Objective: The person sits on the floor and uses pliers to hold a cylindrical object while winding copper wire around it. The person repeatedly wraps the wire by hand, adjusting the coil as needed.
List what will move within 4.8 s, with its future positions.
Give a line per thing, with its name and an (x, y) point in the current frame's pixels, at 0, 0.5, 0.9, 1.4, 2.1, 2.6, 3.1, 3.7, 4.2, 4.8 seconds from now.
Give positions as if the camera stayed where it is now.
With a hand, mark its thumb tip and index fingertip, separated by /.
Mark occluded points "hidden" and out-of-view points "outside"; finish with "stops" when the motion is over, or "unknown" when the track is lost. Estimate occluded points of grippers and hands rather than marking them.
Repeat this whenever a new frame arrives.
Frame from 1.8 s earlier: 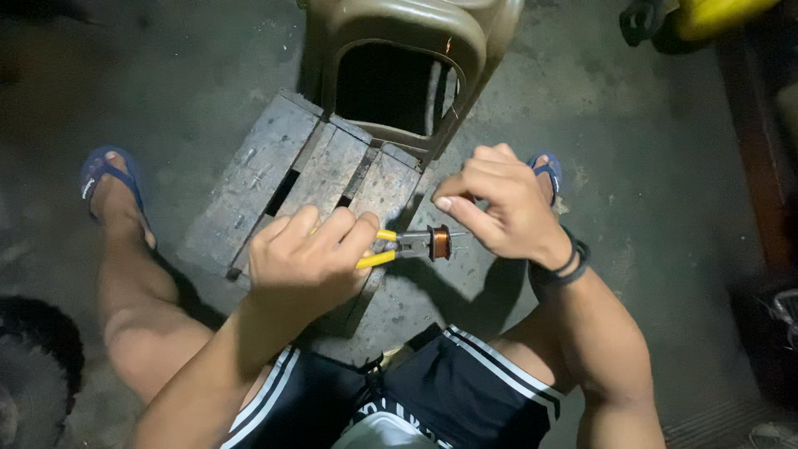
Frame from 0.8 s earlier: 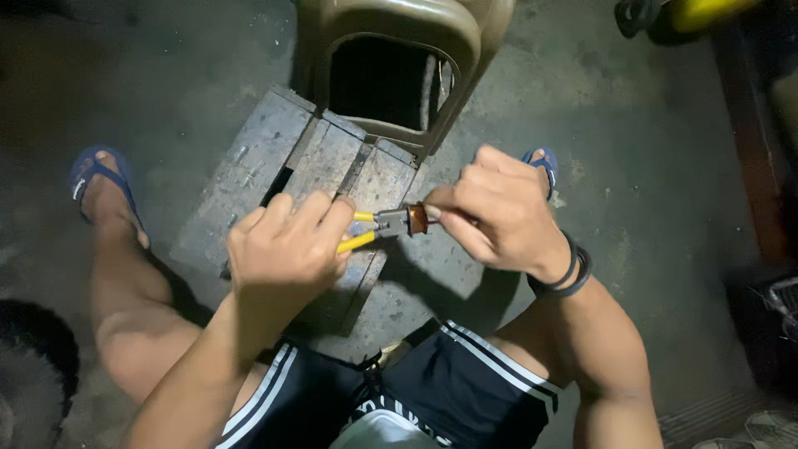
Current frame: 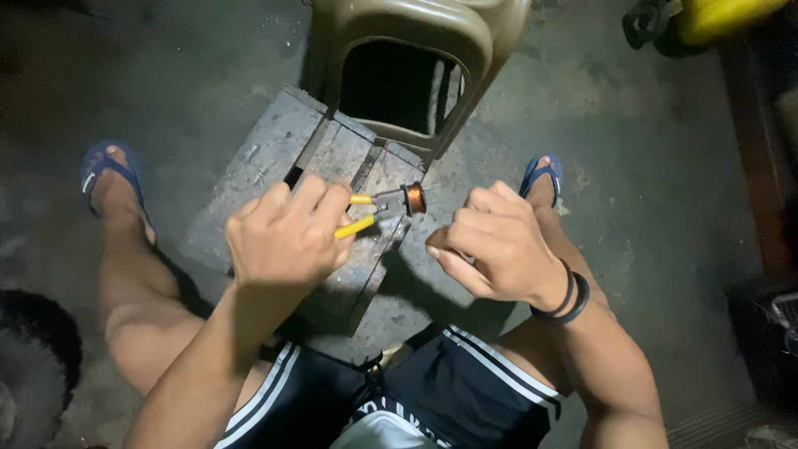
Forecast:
yellow-handled pliers: (372, 210) (396, 254) (371, 214) (400, 248) (372, 210) (389, 248) (374, 217) (371, 218) (390, 230) (378, 210)
black spool with copper coil: (414, 198) (446, 253) (419, 205) (447, 246) (414, 196) (439, 243) (420, 205) (419, 208) (432, 225) (423, 198)
thin copper wire strand: (426, 246) (438, 203) (425, 245) (446, 195) (433, 246) (428, 208) (439, 247) (420, 230) (437, 213) (429, 235)
left hand: (338, 210)/(333, 206) (366, 243)/(357, 235) (333, 211)/(330, 204) (391, 231)/(361, 231) (322, 215)/(334, 195) (369, 225)/(345, 234) (318, 211)/(330, 210) (337, 216)/(333, 201) (369, 217)/(361, 206) (345, 213)/(343, 197)
right hand: (432, 244)/(434, 250) (443, 202)/(441, 209) (431, 245)/(436, 247) (453, 195)/(456, 197) (444, 240)/(445, 248) (435, 209)/(438, 217) (451, 232)/(458, 250) (421, 227)/(438, 233) (441, 217)/(455, 223) (433, 234)/(436, 238)

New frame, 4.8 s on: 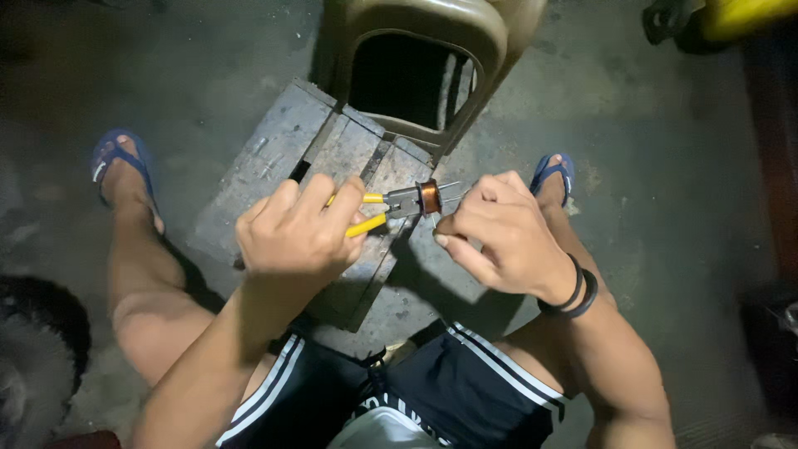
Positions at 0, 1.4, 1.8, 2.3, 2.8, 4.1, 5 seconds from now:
yellow-handled pliers: (383, 208) (404, 240) (376, 205) (395, 226) (380, 222) (391, 215) (383, 202)
black spool with copper coil: (429, 197) (451, 239) (425, 194) (440, 222) (433, 213) (436, 205) (428, 190)
thin copper wire strand: (435, 234) (452, 187) (423, 232) (455, 202) (440, 230) (447, 236) (436, 227)
left hand: (350, 211)/(348, 194) (381, 229)/(369, 215) (345, 198)/(342, 191) (366, 216)/(357, 209) (320, 210)/(338, 212) (335, 200)/(350, 209) (347, 186)/(348, 183)
right hand: (439, 234)/(442, 238) (458, 186)/(456, 188) (426, 236)/(439, 237) (469, 205)/(468, 211) (447, 227)/(449, 231) (454, 234)/(456, 238) (440, 225)/(446, 232)

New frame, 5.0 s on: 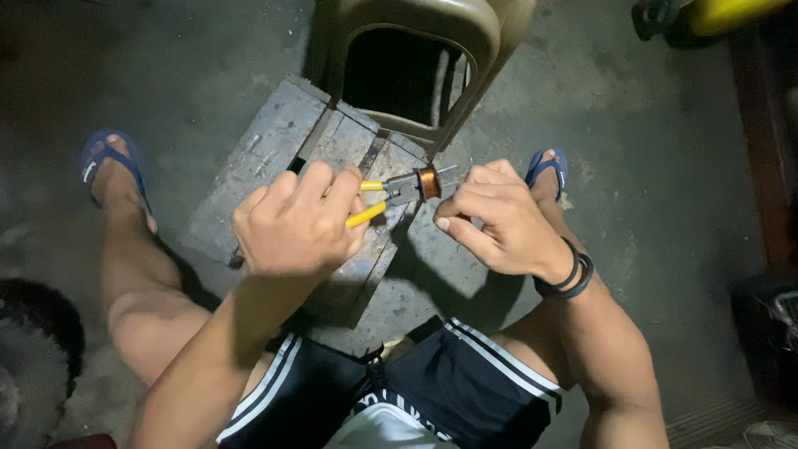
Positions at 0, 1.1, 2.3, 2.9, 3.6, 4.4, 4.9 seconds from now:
yellow-handled pliers: (383, 196) (381, 188) (389, 195) (411, 228) (380, 194) (402, 223) (380, 187)
black spool with copper coil: (428, 183) (427, 176) (432, 181) (455, 221) (423, 181) (449, 217) (427, 171)
thin copper wire strand: (435, 221) (435, 213) (445, 218) (456, 187) (437, 222) (440, 194) (445, 223)
left hand: (346, 180)/(347, 176) (350, 188)/(341, 182) (362, 195)/(354, 189) (372, 222)/(374, 216) (350, 198)/(341, 185) (368, 223)/(365, 209) (352, 189)/(347, 176)
right hand: (439, 218)/(445, 225) (441, 211)/(437, 218) (447, 217)/(449, 222) (461, 185)/(461, 189) (439, 223)/(440, 223) (442, 191)/(439, 199) (449, 222)/(445, 227)

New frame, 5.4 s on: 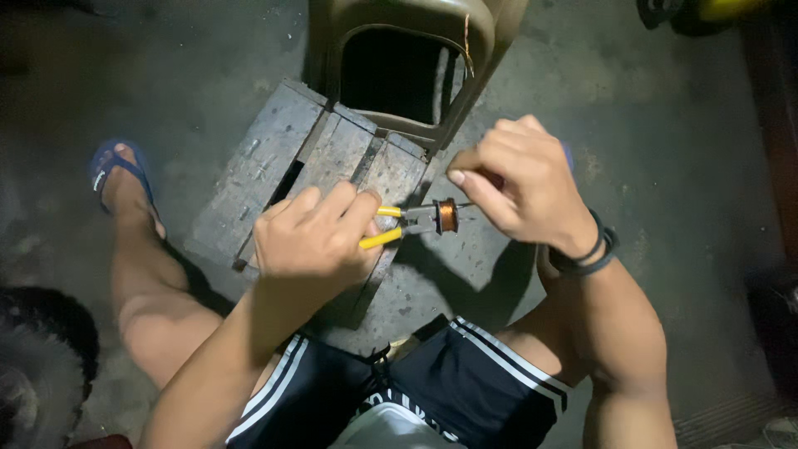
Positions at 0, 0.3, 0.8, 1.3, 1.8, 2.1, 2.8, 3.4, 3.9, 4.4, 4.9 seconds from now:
yellow-handled pliers: (400, 222) (387, 210) (380, 199) (400, 230) (383, 204) (399, 222) (381, 197) (403, 228) (381, 205) (399, 237) (388, 217)
black spool with copper coil: (446, 216) (433, 199) (425, 185) (449, 224) (426, 193) (443, 215) (422, 184) (448, 223) (426, 194) (448, 231) (437, 206)
thin copper wire strand: (448, 173) (445, 194) (448, 222) (445, 176) (439, 230) (453, 198) (438, 224) (442, 177) (438, 236) (447, 183) (443, 248)
left hand: (361, 211)/(366, 213) (352, 201)/(350, 198) (345, 196)/(342, 191) (362, 219)/(364, 220) (345, 200)/(346, 205) (363, 215)/(364, 219) (347, 200)/(343, 197) (359, 225)/(366, 222) (334, 203)/(341, 200) (349, 225)/(363, 226) (338, 206)/(347, 205)
right hand: (453, 172)/(451, 174) (440, 193)/(442, 198) (456, 216)/(456, 226) (449, 173)/(449, 184) (442, 229)/(448, 232) (463, 198)/(461, 200) (442, 221)/(449, 229) (447, 173)/(445, 181) (442, 239)/(444, 245) (449, 180)/(458, 193) (449, 248)/(457, 251)

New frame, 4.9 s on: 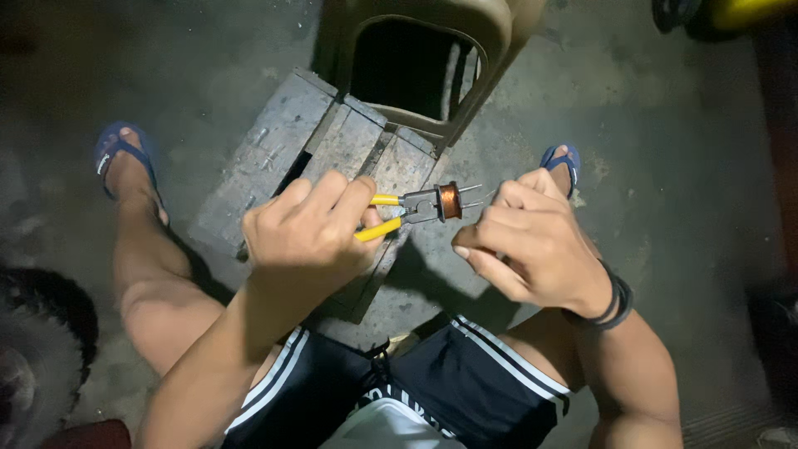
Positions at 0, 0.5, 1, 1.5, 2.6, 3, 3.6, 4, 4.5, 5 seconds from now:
yellow-handled pliers: (399, 212) (410, 234) (394, 209) (407, 235) (415, 244) (407, 215) (416, 244) (403, 223) (415, 240) (407, 219)
black spool with copper coil: (449, 202) (461, 231) (444, 199) (457, 230) (466, 241) (456, 206) (467, 241) (454, 215) (466, 237) (455, 211)
thin copper wire strand: (454, 246) (457, 186) (451, 248) (453, 187) (458, 189) (453, 246) (462, 194) (451, 261) (468, 202) (450, 250)
left hand: (348, 199)/(357, 198) (379, 221)/(377, 213) (340, 194)/(353, 205) (346, 223)/(366, 222) (365, 224)/(374, 229) (350, 209)/(361, 215) (379, 224)/(377, 227) (354, 216)/(359, 216) (374, 216)/(380, 219) (346, 212)/(358, 223)
right hand: (460, 245)/(467, 249) (460, 184)/(465, 193) (461, 239)/(463, 250) (457, 182)/(463, 194) (460, 189)/(466, 198) (459, 247)/(483, 256) (466, 191)/(470, 201) (460, 256)/(466, 267) (477, 203)/(484, 209) (455, 249)/(470, 256)

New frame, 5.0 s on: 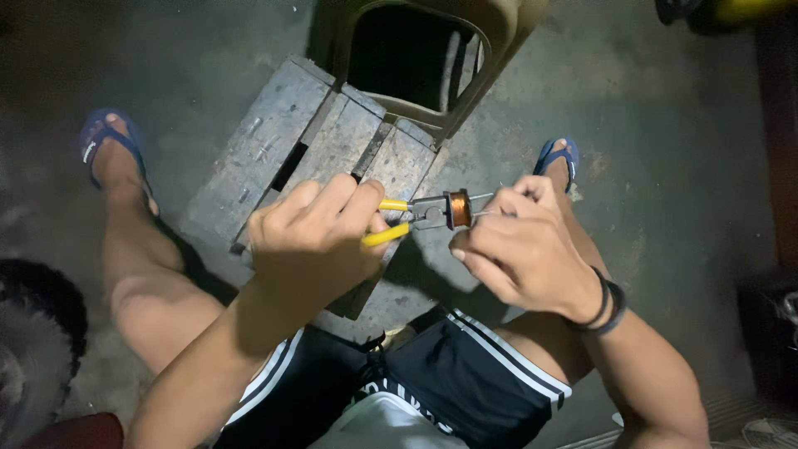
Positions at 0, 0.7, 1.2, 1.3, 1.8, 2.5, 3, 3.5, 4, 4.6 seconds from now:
yellow-handled pliers: (408, 217) (418, 245) (410, 221) (413, 226) (409, 234) (420, 244) (407, 221) (417, 248) (402, 219) (407, 235)
black spool with copper coil: (458, 210) (469, 244) (459, 213) (462, 218) (461, 230) (471, 243) (457, 212) (470, 247) (452, 209) (461, 230)
thin copper wire strand: (451, 249) (455, 200) (468, 259) (478, 251) (450, 206) (468, 197) (455, 269) (458, 194) (453, 268) (456, 208)
left hand: (344, 209)/(357, 221) (375, 227)/(377, 229) (345, 214)/(362, 216) (351, 214)/(363, 226) (351, 215)/(367, 216) (375, 220)/(387, 214) (344, 209)/(359, 218) (389, 237)/(382, 221) (340, 202)/(353, 219) (364, 222)/(362, 222)
right hand: (457, 248)/(471, 255) (462, 202)/(462, 208) (480, 259)/(480, 264) (492, 248)/(500, 259) (474, 215)/(460, 218) (481, 200)/(481, 205) (468, 271)/(473, 276) (463, 193)/(465, 199) (468, 266)/(464, 273) (479, 218)/(475, 233)

